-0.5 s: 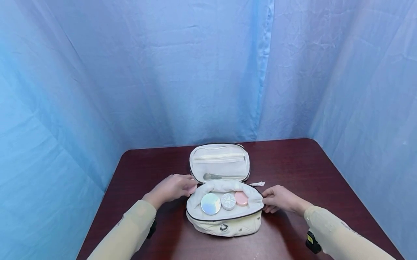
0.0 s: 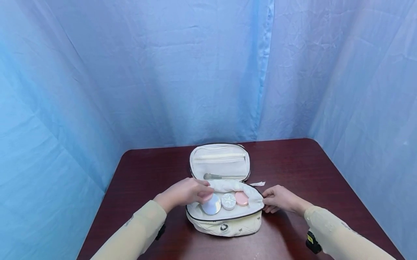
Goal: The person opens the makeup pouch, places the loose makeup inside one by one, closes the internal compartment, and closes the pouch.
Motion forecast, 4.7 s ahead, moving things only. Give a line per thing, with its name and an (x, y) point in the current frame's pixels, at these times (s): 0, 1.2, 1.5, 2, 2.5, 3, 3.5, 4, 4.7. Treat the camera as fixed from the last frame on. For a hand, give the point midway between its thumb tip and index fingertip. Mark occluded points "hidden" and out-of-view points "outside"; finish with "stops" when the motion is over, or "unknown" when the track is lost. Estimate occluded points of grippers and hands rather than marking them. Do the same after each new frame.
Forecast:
pink powder puff: (206, 197) (220, 212) (220, 214) (220, 217) (220, 218) (220, 218) (219, 218) (219, 218) (220, 215)
left hand: (210, 196) (222, 213) (221, 215) (219, 219) (219, 220) (217, 220) (216, 220) (221, 220) (215, 215)

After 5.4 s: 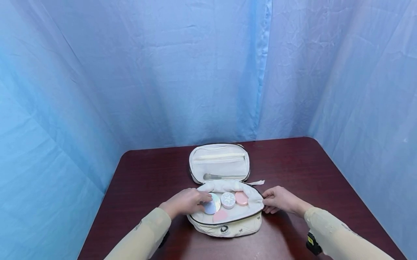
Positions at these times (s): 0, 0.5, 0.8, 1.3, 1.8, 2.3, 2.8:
left hand: (207, 206) (202, 187) (195, 177) (189, 168) (190, 166) stops
right hand: (262, 203) (262, 202) (262, 201) (262, 195) (261, 177) (254, 169) (251, 164)

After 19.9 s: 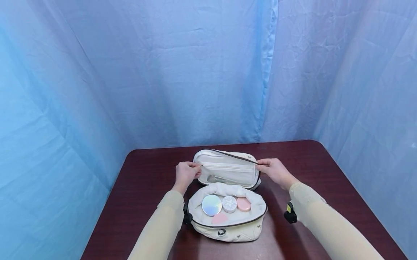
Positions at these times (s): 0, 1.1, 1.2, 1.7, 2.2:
left hand: (201, 167) (197, 166) (197, 166) (194, 166) (192, 159)

